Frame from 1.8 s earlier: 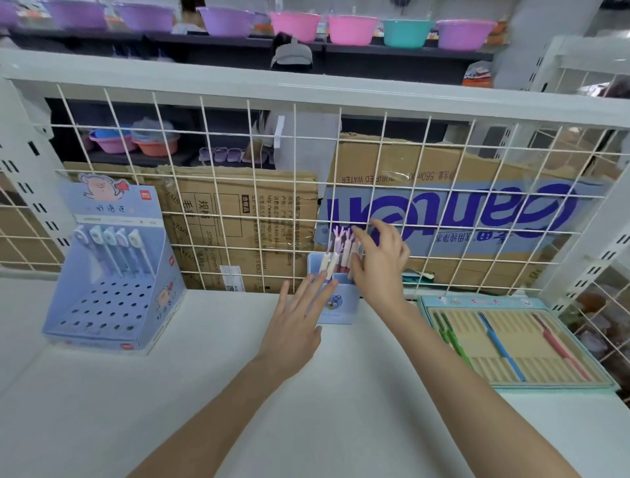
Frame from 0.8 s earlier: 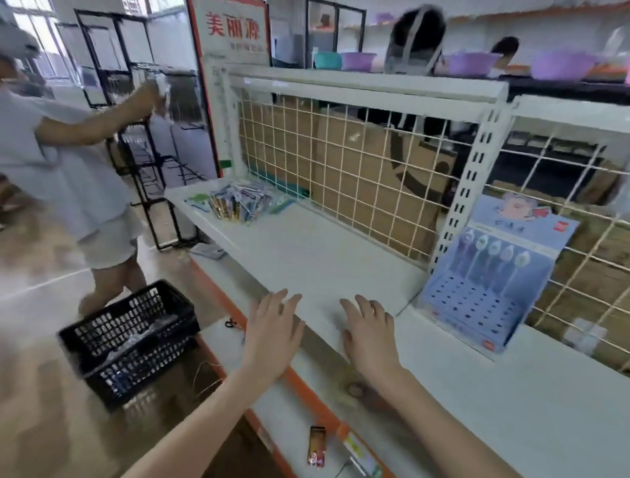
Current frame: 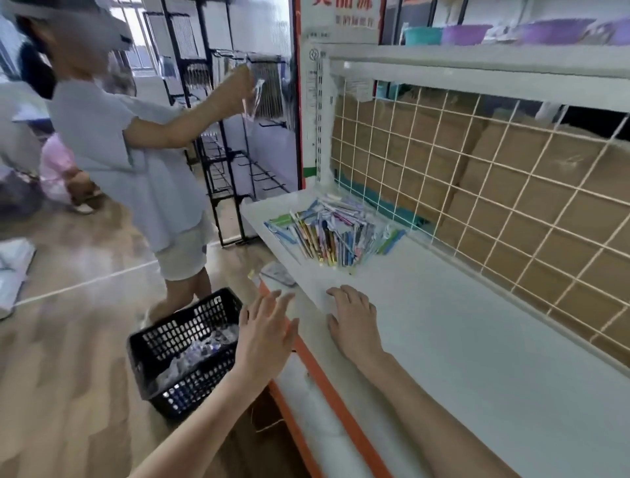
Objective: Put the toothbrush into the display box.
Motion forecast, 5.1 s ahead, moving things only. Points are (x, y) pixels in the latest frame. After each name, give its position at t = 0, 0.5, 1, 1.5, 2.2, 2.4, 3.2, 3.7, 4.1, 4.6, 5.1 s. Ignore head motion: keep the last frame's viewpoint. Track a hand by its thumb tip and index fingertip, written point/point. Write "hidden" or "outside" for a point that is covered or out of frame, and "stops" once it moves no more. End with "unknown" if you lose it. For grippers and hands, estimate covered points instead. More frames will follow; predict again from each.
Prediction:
light blue toothbrush-like pen with oval top: hidden hidden hidden (337, 231) (367, 242) (387, 274) outside outside outside outside outside
purple toothbrush-like pen with oval top: hidden hidden hidden (320, 224) (347, 226) (364, 257) (590, 468) outside outside outside outside
left hand: (295, 321)/(292, 293) (308, 240)/(306, 225) (332, 230)/(324, 221) (318, 230)/(318, 226) (349, 229)/(351, 217) (364, 259)/(372, 230) (600, 435)/(622, 383) outside outside outside outside
right hand: (334, 310)/(328, 284) (335, 242)/(335, 227) (342, 234)/(339, 221) (341, 234)/(339, 224) (368, 238)/(373, 228) (388, 267)/(411, 252) outside outside outside outside outside

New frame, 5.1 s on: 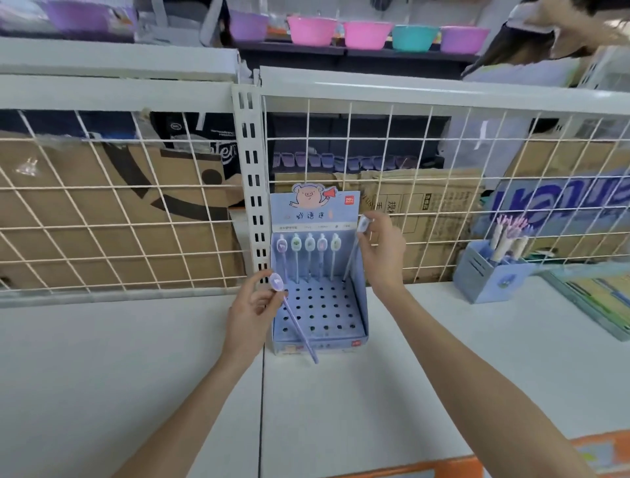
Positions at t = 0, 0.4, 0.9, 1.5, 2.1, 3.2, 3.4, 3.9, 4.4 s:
light blue toothbrush-like pen with oval top: (354, 248) (353, 247) (348, 252) (346, 257) (345, 258) hidden hidden hidden hidden
purple toothbrush-like pen with oval top: (294, 318) (296, 317) (294, 316) (292, 318) (286, 315) (287, 259) (291, 262) (286, 261) (285, 268)
left hand: (283, 291)/(276, 272) (283, 291)/(277, 272) (283, 290)/(278, 269) (282, 292)/(277, 272) (280, 290)/(269, 262) (286, 342)/(291, 322) (284, 345)/(290, 322) stops
right hand: (362, 232)/(363, 217) (359, 231)/(358, 217) (352, 239)/(350, 221) (348, 252)/(351, 239) (341, 245)/(341, 226) (291, 237)/(292, 226) (296, 235)/(297, 226) (293, 235)/(295, 228) (289, 244)/(288, 239)

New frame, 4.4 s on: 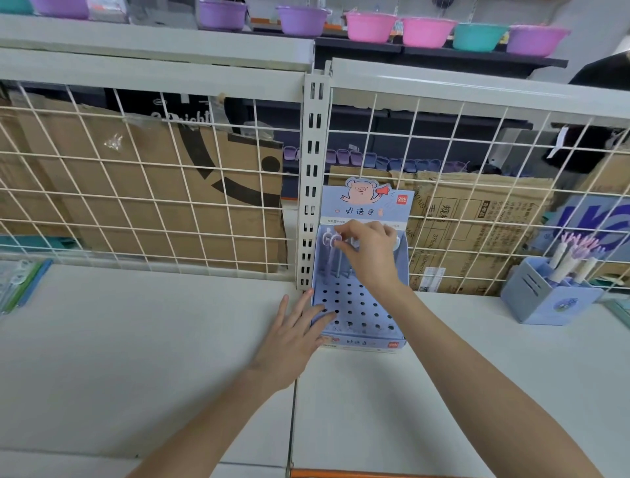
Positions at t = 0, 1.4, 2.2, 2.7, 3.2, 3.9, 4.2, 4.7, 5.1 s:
white toothbrush-like pen with oval top: hidden hidden hidden hidden outside outside (29, 303) (298, 259) (359, 257)
black pen: hidden hidden outside outside outside outside outside (229, 298) (299, 302)
left hand: (321, 338)/(327, 314) (181, 368)/(177, 343) outside outside outside outside outside (234, 279)/(234, 248) (302, 285)/(303, 255)
right hand: (337, 237)/(336, 232) (263, 316)/(247, 300) outside outside outside outside (27, 297)/(26, 294) (297, 250)/(294, 249) (359, 252)/(361, 246)

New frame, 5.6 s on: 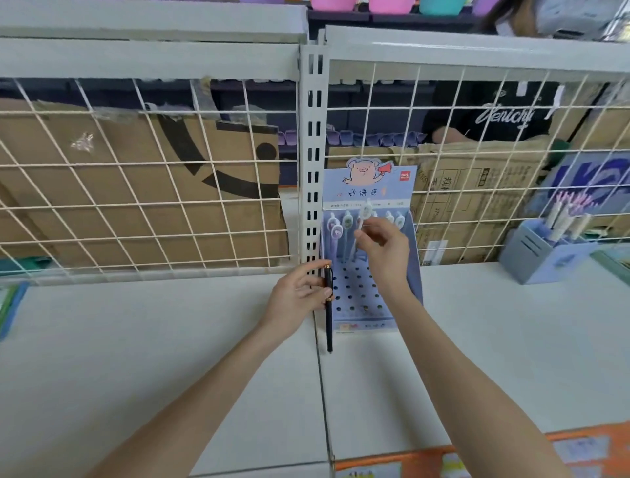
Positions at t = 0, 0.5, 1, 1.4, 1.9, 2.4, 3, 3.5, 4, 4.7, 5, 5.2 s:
white toothbrush-like pen with oval top: (358, 235) (350, 241) (348, 246) (348, 246) (351, 246) (351, 246) hidden hidden hidden hidden hidden hidden
black pen: (329, 307) (324, 308) (326, 308) (328, 308) (338, 315) (461, 341) outside outside outside outside outside outside
left hand: (330, 292)/(330, 262) (327, 292)/(329, 264) (329, 291)/(330, 264) (328, 291)/(330, 264) (331, 296)/(323, 268) (447, 317)/(445, 287) outside outside outside outside outside outside
right hand: (358, 233)/(359, 225) (350, 243)/(350, 238) (351, 248)/(351, 250) (351, 250)/(351, 252) (357, 268)/(359, 252) (477, 394)/(483, 384) outside outside outside outside outside outside

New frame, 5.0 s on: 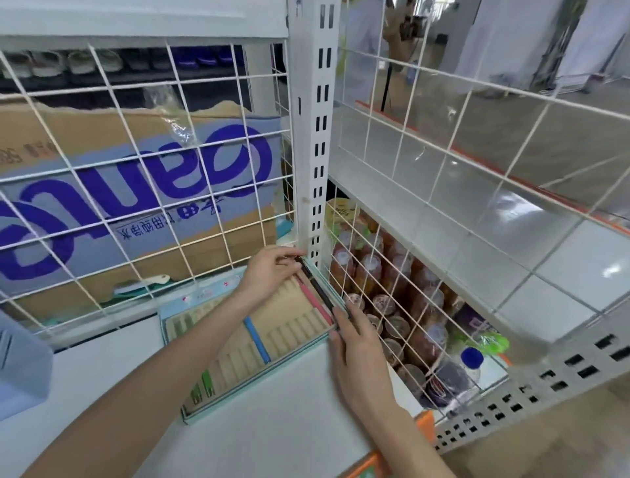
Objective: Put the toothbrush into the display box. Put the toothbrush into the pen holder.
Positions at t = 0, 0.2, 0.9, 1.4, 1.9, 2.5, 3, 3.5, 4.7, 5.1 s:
left hand: (299, 266)/(305, 252) (296, 267)/(302, 257) (299, 267)/(306, 261) (293, 272)/(303, 268) (277, 283)/(297, 273) (283, 288)/(294, 267) (207, 472)/(170, 419) unknown
right hand: (332, 327)/(334, 302) (331, 326)/(333, 303) (332, 331)/(334, 312) (334, 328)/(335, 313) (333, 329)/(333, 317) (332, 335)/(334, 316) (259, 402)/(247, 350) outside unknown

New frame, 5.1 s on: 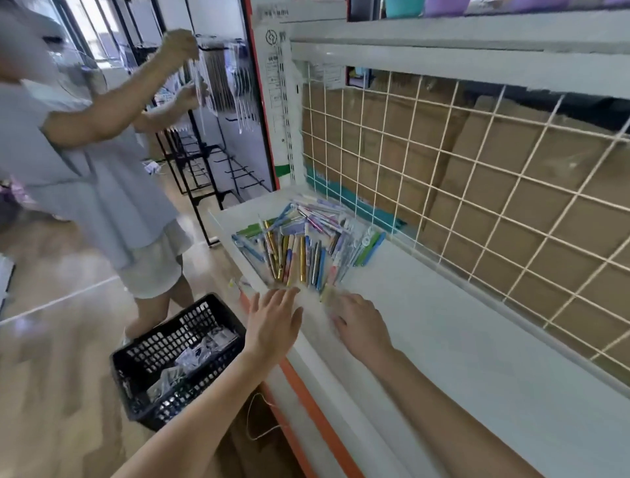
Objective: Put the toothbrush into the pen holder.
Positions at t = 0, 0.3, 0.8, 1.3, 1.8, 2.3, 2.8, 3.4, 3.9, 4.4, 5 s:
gold pen: (302, 259) (302, 259) (305, 265) (296, 245) (311, 249) (392, 300) outside hidden hidden hidden hidden
pink and white toothbrush-like pen with bunny top: (331, 277) (331, 277) (336, 266) (336, 286) (336, 269) (436, 341) outside hidden hidden hidden hidden
left hand: (300, 307)/(297, 287) (305, 261)/(305, 250) (307, 257)/(304, 250) (295, 240)/(291, 232) (301, 257)/(312, 235) (385, 312)/(399, 283) outside unknown
right hand: (336, 313)/(335, 296) (326, 277)/(328, 267) (331, 277)/(338, 261) (328, 277)/(322, 283) (323, 271)/(326, 259) (417, 340)/(428, 326) outside unknown

